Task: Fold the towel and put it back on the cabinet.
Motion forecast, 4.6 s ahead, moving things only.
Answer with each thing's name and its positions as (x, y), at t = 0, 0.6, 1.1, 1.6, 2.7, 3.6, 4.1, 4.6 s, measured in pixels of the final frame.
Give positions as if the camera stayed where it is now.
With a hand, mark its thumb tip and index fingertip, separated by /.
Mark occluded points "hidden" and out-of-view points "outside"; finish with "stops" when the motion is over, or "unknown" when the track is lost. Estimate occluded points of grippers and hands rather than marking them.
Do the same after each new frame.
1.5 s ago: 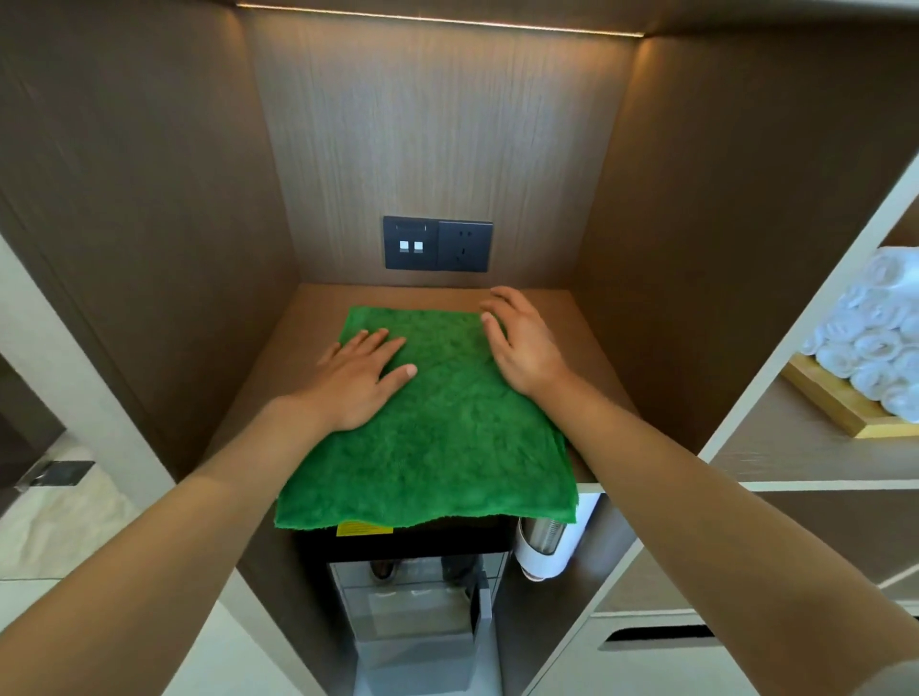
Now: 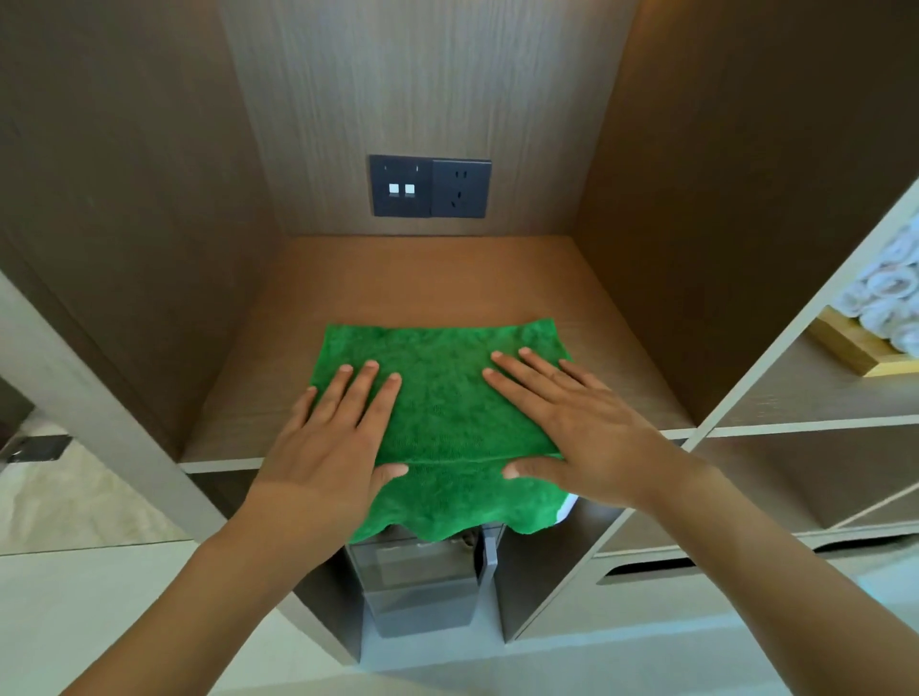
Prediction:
green towel: (442, 423) (448, 429) (460, 426) (440, 407) (433, 408) (449, 416) (445, 420) (466, 407)
left hand: (411, 462)/(388, 380) (315, 366)/(324, 354) (275, 299)/(286, 285) (420, 391)/(424, 351) (429, 371)/(431, 336) (429, 450)/(421, 388) (421, 450)/(425, 420) (392, 339)/(399, 299)
right hand: (499, 471)/(488, 364) (579, 345)/(558, 331) (617, 291)/(602, 282) (440, 395)/(458, 351) (444, 380)/(445, 327) (469, 472)/(457, 362) (479, 455)/(464, 409) (522, 350)/(518, 315)

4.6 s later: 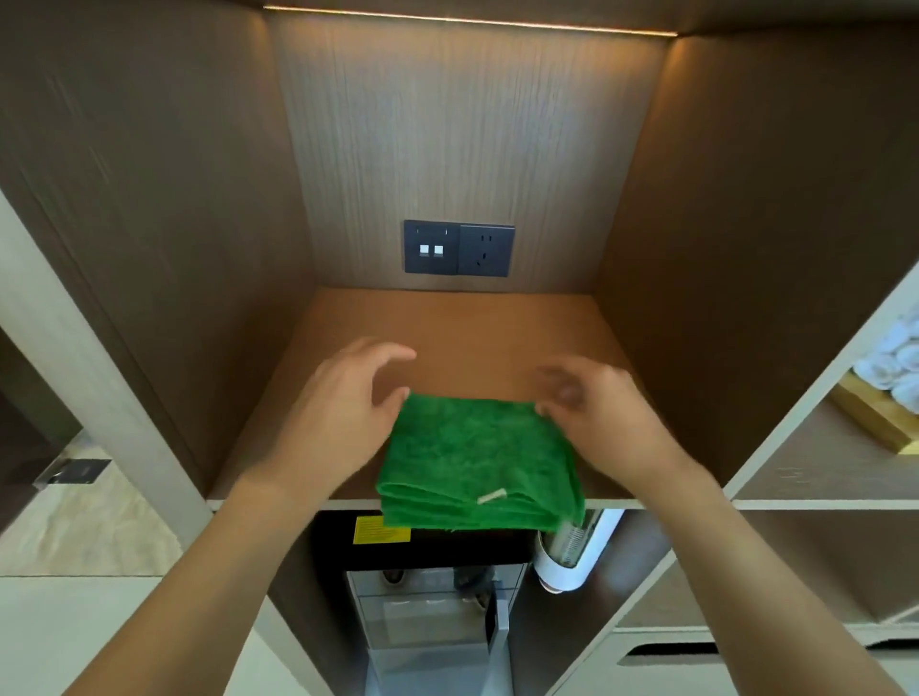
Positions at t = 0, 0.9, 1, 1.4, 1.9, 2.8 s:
green towel: (478, 462) (529, 370) (532, 369) (551, 350) (554, 311) (557, 309)
left hand: (411, 392)/(419, 355) (511, 385)/(517, 352) (510, 395)/(520, 360) (524, 406)/(527, 359) (531, 353)/(537, 320) (507, 364)/(490, 318)
right hand: (535, 407)/(533, 373) (560, 390)/(544, 350) (552, 408)/(547, 360) (538, 409)/(550, 359) (551, 351)/(560, 318) (553, 352)/(562, 317)

